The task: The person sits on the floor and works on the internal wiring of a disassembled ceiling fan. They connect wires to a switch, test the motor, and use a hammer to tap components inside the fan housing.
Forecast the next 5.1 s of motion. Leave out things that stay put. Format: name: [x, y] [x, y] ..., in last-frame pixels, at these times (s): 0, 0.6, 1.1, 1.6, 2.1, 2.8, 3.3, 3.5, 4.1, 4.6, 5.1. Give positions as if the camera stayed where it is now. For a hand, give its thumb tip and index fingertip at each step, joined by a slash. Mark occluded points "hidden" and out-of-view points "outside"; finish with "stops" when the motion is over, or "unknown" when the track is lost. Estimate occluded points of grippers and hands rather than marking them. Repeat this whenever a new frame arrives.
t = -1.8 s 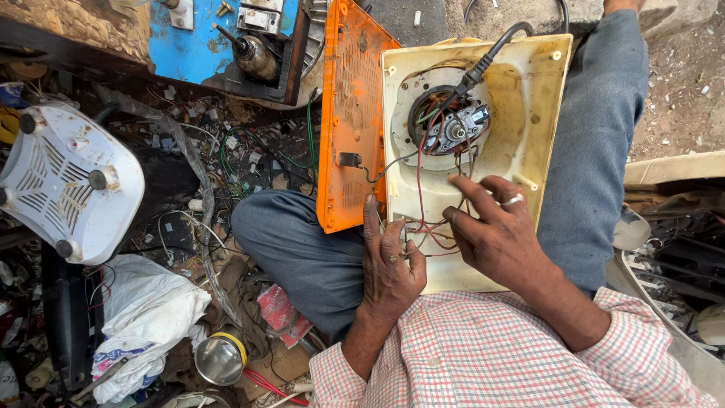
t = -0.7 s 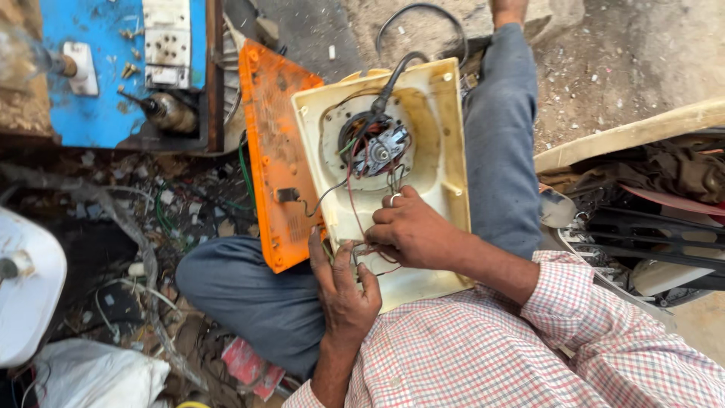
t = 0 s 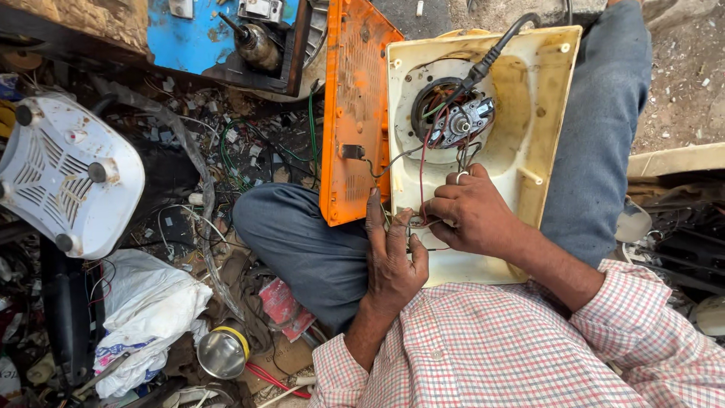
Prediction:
cream plastic fan housing with motor: [476, 156] [476, 157] [462, 159] [462, 158] [461, 159] [458, 157] [467, 157] [471, 159] [474, 154] [471, 156] [461, 139]
thin motor lead wires: [433, 218] [452, 219] [509, 127] [511, 131] [519, 134] [470, 176] [477, 167] [502, 162] [502, 150] [506, 124] [489, 136]
left hand: [413, 236]/[405, 208] [411, 235]/[406, 208] [408, 230]/[402, 199] [408, 229]/[402, 197] [408, 231]/[402, 196] [407, 230]/[401, 195] [411, 227]/[405, 195] [414, 227]/[406, 195] [417, 226]/[416, 195] [417, 226]/[413, 195] [414, 205]/[401, 170]
right hand: [433, 230]/[431, 218] [457, 217]/[449, 208] [614, 90]/[627, 81] [586, 131]/[604, 130] [646, 173]/[674, 148] [506, 204]/[488, 164] [492, 176]/[499, 167] [551, 145]/[559, 140] [560, 151]/[561, 143] [670, 120]/[661, 105] [539, 124]/[545, 112]

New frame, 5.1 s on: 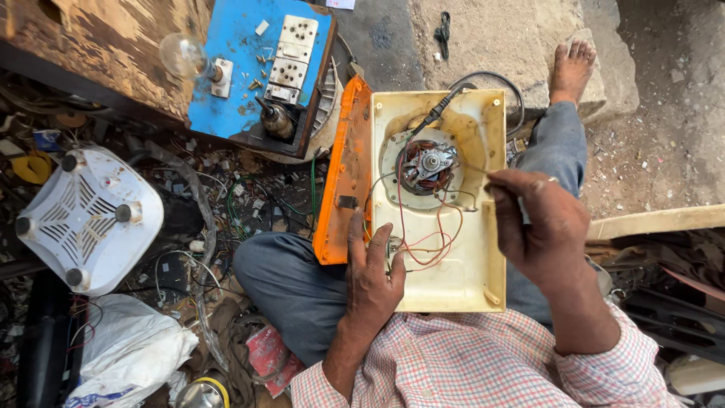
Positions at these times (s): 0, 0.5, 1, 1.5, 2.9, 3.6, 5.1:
thin motor lead wires: [459, 195] [449, 196] [456, 206] [460, 204] [452, 224] [455, 231] [451, 231]
left hand: [400, 256]/[388, 224] [444, 195]/[457, 155] [324, 149]/[344, 142] [358, 173]/[335, 151] [442, 323]/[443, 307] [373, 303]/[363, 288] [425, 271]/[415, 262]
right hand: [496, 187]/[499, 178] [454, 201]/[459, 172] [547, 243]/[531, 234] [527, 239]/[520, 223] [464, 233]/[458, 225] [485, 254]/[478, 240] [429, 278]/[426, 263]

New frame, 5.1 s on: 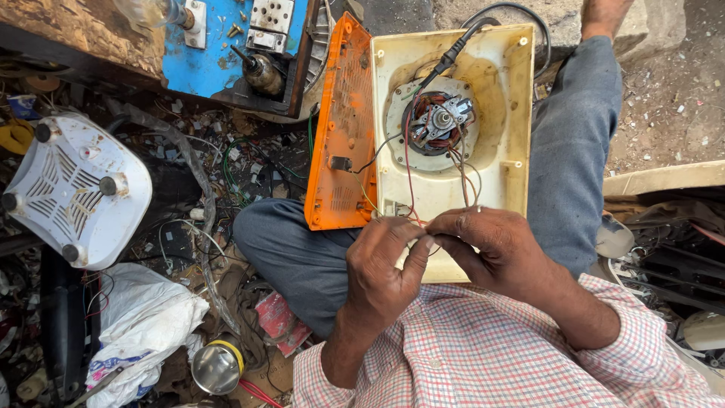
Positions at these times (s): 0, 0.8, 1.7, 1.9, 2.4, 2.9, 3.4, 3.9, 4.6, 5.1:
cream plastic fan housing with motor: [452, 154] [461, 154] [465, 150] [467, 148] [469, 149] [461, 148] [453, 148] stops
thin motor lead wires: [462, 195] [428, 218] [433, 224] [428, 223] [430, 223] [453, 219] [476, 183] [469, 172] [459, 187] [468, 196]
left hand: [433, 238]/[422, 229] [380, 218]/[363, 198] [395, 221]/[366, 195] [396, 221]/[368, 194] [397, 223]/[370, 196] [403, 231]/[371, 206] [433, 215]/[424, 222] [425, 194]/[420, 169] [396, 233]/[371, 212] [398, 240]/[370, 220]
right hand: [438, 246]/[434, 230] [428, 219]/[430, 208] [442, 215]/[444, 209] [432, 218]/[430, 206] [430, 220]/[434, 207] [457, 209]/[462, 200] [515, 191]/[518, 186] [442, 219]/[440, 211] [428, 217]/[435, 213] [430, 221]/[432, 219]

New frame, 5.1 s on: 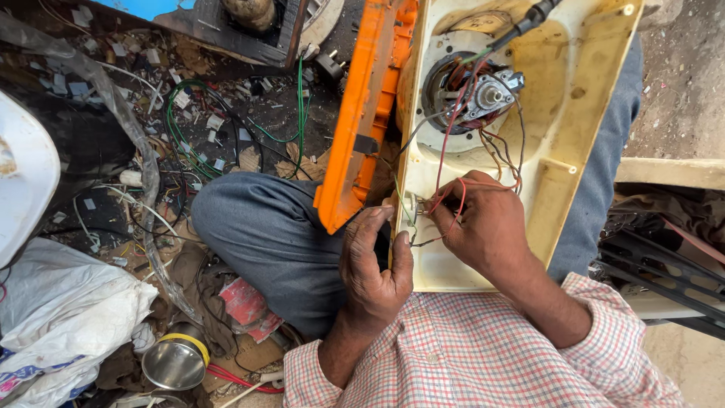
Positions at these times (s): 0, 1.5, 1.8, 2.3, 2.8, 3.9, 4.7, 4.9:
thin motor lead wires: [481, 184] [481, 205] [482, 207] [482, 207] [481, 209] [478, 197] stops
right hand: [434, 208]/[436, 204] [438, 231]/[436, 207] [437, 219]/[441, 198] [433, 212]/[448, 188] [438, 229]/[452, 184] [450, 233]/[455, 199] [431, 214]/[433, 208] [427, 216]/[429, 210]

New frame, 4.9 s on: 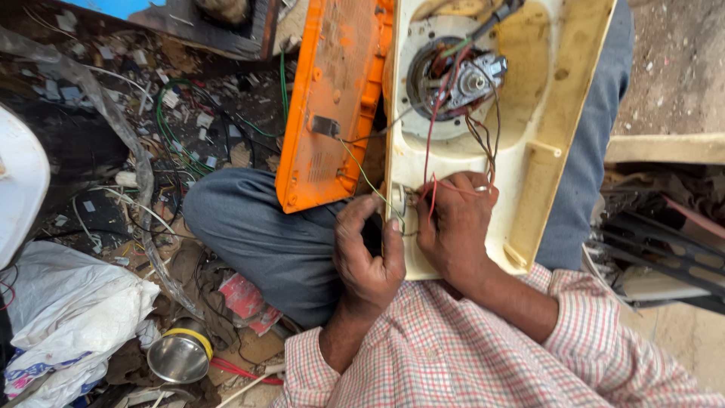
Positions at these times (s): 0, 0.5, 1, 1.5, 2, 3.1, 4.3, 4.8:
thin motor lead wires: [467, 185] [465, 178] [463, 182] [462, 185] [442, 176] [442, 176] [444, 165] [456, 151]
left hand: [391, 222]/[368, 202] [396, 217]/[365, 194] [393, 218]/[366, 196] [389, 216]/[372, 202] [419, 231]/[397, 205] [433, 265]/[435, 246] [433, 142]/[451, 139] [446, 70]/[444, 69]
right hand: [418, 203]/[419, 196] [424, 200]/[424, 190] [420, 202]/[421, 193] [414, 205]/[414, 194] [456, 222]/[467, 188] [480, 181]/[491, 175] [469, 189]/[477, 160] [486, 157]/[490, 116]

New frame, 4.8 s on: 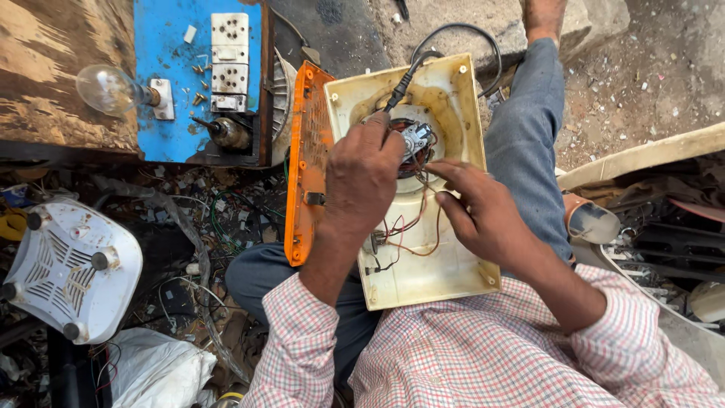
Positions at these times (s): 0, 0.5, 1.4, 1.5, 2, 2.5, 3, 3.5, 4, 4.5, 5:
orange plastic vented cover: [309, 162] [309, 162] [309, 162] [309, 162] [313, 159] [276, 77] [295, 67] [291, 66] [285, 67] [279, 68] [277, 69]
thin motor lead wires: [424, 198] [430, 206] [437, 172] [441, 168] [433, 172] [383, 207] [377, 210] stops
left hand: [391, 143]/[390, 142] [386, 136]/[386, 129] [333, 202]/[323, 181] [294, 197]/[274, 177] [315, 210]/[305, 202] [303, 225]/[264, 194] [313, 214]/[276, 179] [308, 208]/[273, 177] stops
right hand: [443, 197]/[433, 166] [454, 208]/[441, 172] [499, 111]/[494, 109] [519, 116]/[513, 111] [483, 138]/[474, 121] [357, 164]/[344, 148] [354, 167]/[346, 152] [349, 165]/[342, 151] [343, 163]/[340, 152] [345, 161]/[342, 149] [341, 162]/[333, 148]

